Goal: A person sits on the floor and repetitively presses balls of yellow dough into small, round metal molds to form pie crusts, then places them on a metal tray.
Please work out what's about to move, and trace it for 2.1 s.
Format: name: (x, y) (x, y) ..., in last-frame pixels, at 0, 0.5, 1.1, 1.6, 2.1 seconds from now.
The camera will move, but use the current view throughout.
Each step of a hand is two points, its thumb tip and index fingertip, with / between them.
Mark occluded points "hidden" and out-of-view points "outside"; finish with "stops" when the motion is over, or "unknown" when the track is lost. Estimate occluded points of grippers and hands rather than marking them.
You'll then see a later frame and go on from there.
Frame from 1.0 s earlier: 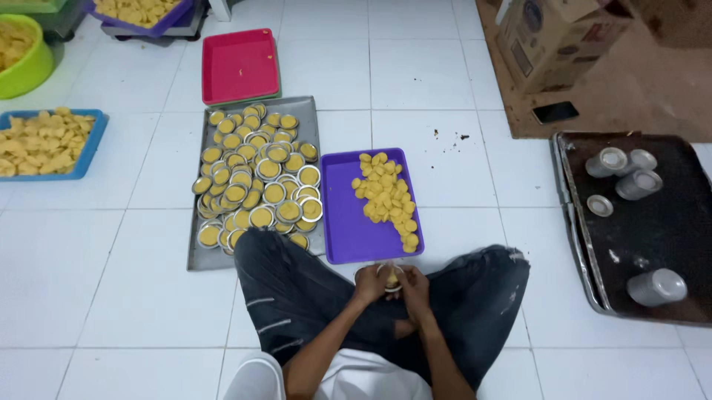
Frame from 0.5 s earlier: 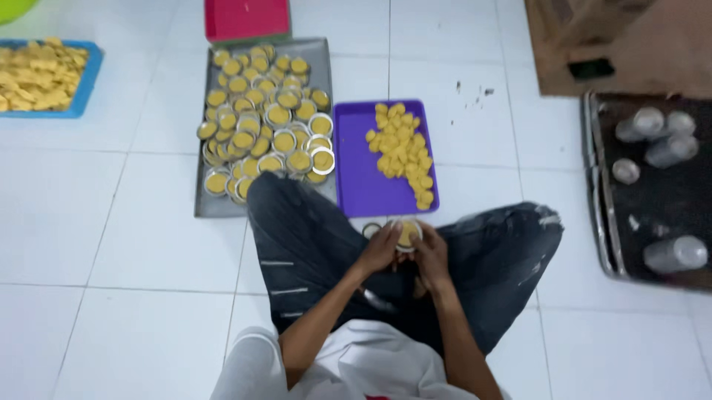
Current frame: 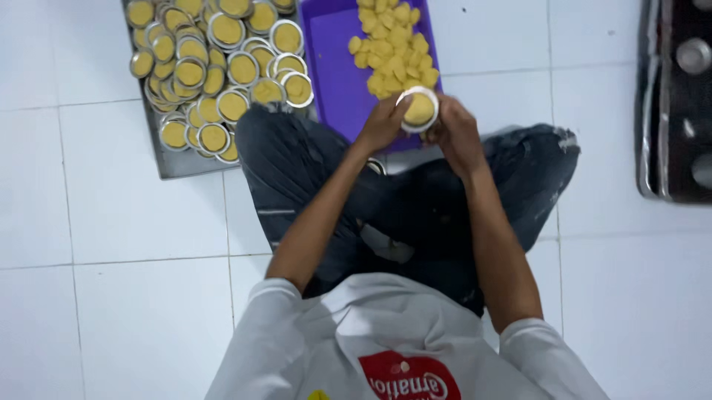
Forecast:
round metal mold filled with yellow dough: (417, 109) (391, 124) (396, 122) (250, 54) (250, 54)
yellow dough ball: hidden hidden hidden (378, 60) (344, 75)
left hand: (413, 95)/(417, 101) (397, 113)/(394, 114) (388, 110)/(397, 115) (380, 69)/(370, 48) (356, 71)/(341, 66)
right hand: (442, 102)/(427, 103) (401, 119)/(398, 118) (401, 133)/(400, 113) (380, 168)/(387, 162) (387, 156)/(386, 149)

